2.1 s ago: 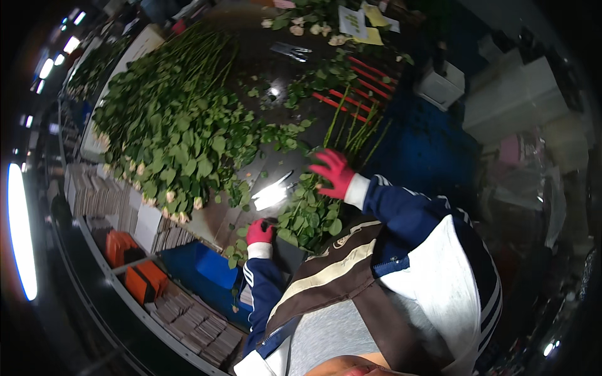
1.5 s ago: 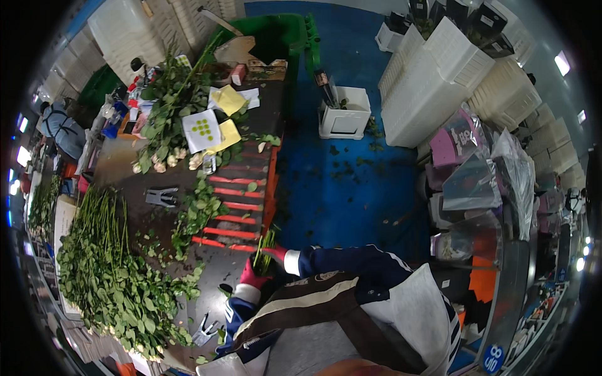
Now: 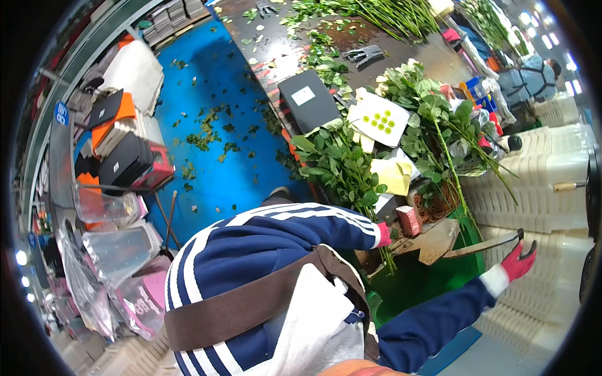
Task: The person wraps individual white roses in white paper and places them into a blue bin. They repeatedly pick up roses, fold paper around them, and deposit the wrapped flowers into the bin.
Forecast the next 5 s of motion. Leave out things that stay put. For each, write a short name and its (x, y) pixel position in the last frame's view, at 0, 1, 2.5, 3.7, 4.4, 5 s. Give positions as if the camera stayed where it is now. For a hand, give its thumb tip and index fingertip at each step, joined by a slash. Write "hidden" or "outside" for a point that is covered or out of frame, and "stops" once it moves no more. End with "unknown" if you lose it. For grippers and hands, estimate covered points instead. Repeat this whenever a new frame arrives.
rose bouquet in black wrap: (331, 150) (327, 142) (387, 140) (327, 118) (323, 140) (323, 140)
stem cutter lever blade: (480, 247) (350, 291) (489, 245) stops
left hand: (384, 244)/(390, 242) (354, 240)/(372, 240) (406, 209)/(428, 205) (370, 215)/(383, 211) (370, 116)/(379, 112) (367, 113)/(381, 113)
right hand: (519, 247)/(531, 249) (317, 315)/(318, 321) (422, 247)/(436, 246) (373, 259)/(375, 252) (380, 163)/(386, 161) (386, 113)/(392, 115)

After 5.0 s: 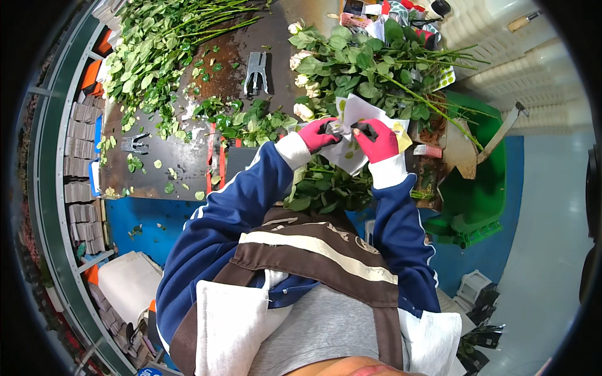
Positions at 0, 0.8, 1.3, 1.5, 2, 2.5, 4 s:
rose bouquet in black wrap: (322, 186) (281, 179) (325, 192) (364, 281) outside outside (377, 355)
white sheet of green stickers: (350, 136) (335, 116) stops
clear plastic sleeve: hidden hidden hidden (295, 373) (295, 373) (295, 373) (360, 351)
left hand: (338, 140)/(342, 122) (272, 209)/(278, 205) (298, 213)/(305, 203) (353, 285)/(364, 281) (257, 374)/outside outside (372, 365)/(397, 351)
right hand: (358, 130)/(362, 125) (260, 166)/(258, 154) (316, 242)/(354, 226) (354, 324)/(389, 340) outside outside outside

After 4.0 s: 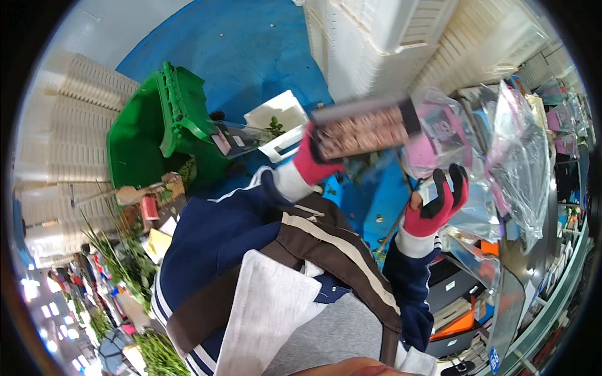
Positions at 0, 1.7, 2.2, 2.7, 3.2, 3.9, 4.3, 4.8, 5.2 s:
black wrapping sheet: (452, 344) (452, 344) (445, 344) outside outside outside outside stops
left hand: (347, 175)/(321, 125) (421, 338)/(429, 333) (445, 328)/(446, 325) outside outside outside outside outside outside
right hand: (413, 185)/(439, 169) (328, 328)/(327, 326) (335, 352)/(332, 351) outside outside outside outside outside outside

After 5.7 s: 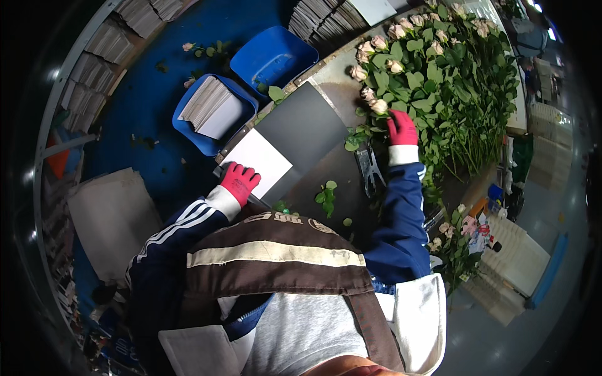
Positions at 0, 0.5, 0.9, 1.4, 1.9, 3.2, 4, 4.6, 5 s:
white paper card: (259, 161) (258, 161) (258, 160) (258, 160) (258, 160) (251, 151) stops
pair of pale roses: (378, 106) (369, 111) (363, 106) (354, 118) (367, 127) (258, 168) (271, 182) stops
pale rose with leafy stem: hidden hidden (348, 84) (348, 84) (348, 84) (348, 84) (350, 89) (389, 79) (521, 200)
pale rose with leafy stem: hidden hidden hidden hidden hidden (396, 70) (396, 70) (399, 75) (533, 190)
left hand: (245, 193)/(258, 176) (246, 191)/(257, 176) (245, 192)/(257, 175) (245, 192)/(258, 174) (248, 188)/(259, 173) (265, 191)/(274, 182) (258, 187)/(268, 177) stops
right hand: (390, 119)/(392, 110) (381, 125)/(385, 116) (366, 119)/(370, 110) (361, 131)/(363, 121) (367, 142)/(373, 133) (276, 183)/(274, 169) (356, 99)/(363, 86) (399, 89)/(403, 82) (487, 165)/(496, 165)

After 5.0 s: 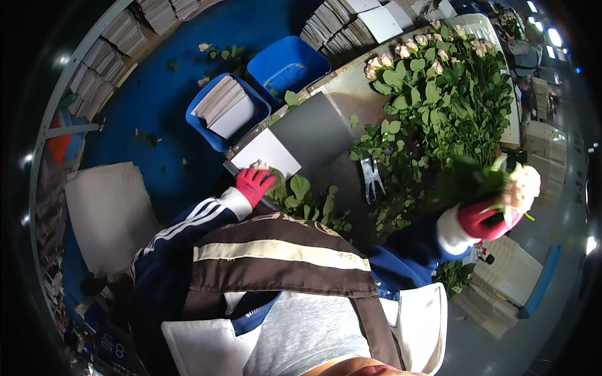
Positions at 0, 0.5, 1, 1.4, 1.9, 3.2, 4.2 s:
pair of pale roses: (280, 184) (262, 163) (261, 163) (261, 163) (260, 160) (259, 165) (292, 183)
pale rose with leafy stem: (513, 188) (276, 157) (299, 141) (283, 150) (275, 153) hidden hidden
pale rose with leafy stem: (522, 180) (291, 150) (336, 139) (304, 149) (301, 150) hidden hidden
left hand: (263, 186)/(274, 177) (271, 193)/(278, 172) (278, 180)/(281, 166) (280, 178)/(282, 165) (280, 178)/(284, 162) (286, 190)/(291, 161) (284, 196)/(287, 169)
right hand: (481, 160)/(489, 161) (286, 169)/(290, 160) (326, 155)/(333, 153) (303, 167)/(309, 157) (306, 166)/(311, 156) (293, 169)/(289, 157) (411, 110)/(418, 101)

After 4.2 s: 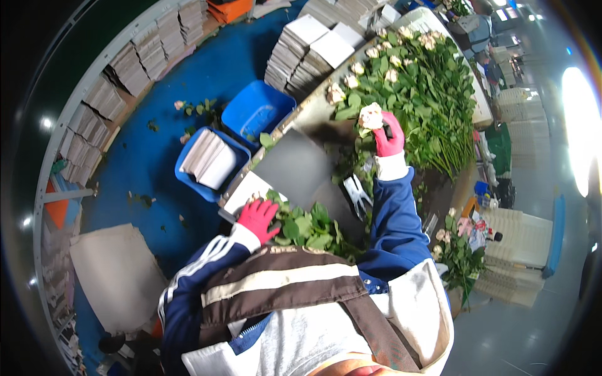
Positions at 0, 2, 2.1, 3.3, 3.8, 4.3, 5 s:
white paper card: (218, 167) (273, 211) (271, 211) (279, 219) (271, 199) stops
pair of pale roses: (282, 216) (242, 209) (242, 209) (242, 209) (242, 209) (242, 209) hidden
pale rose with leafy stem: hidden (332, 101) (332, 101) (277, 191) (268, 220) (270, 215) (246, 213)
small bunch of pale roses: hidden hidden hidden (323, 100) (323, 100) (344, 94) (253, 207)
left hand: (277, 229)/(275, 205) (258, 244)/(267, 233) (251, 250)/(262, 241) (267, 227)/(275, 217) (264, 232)/(273, 218) stops
right hand: (371, 124)/(375, 114) (274, 193)/(277, 177) (273, 194)/(277, 177) (300, 198)/(295, 186) (297, 179)/(293, 170) (357, 109)/(360, 101) (281, 218)/(281, 208)

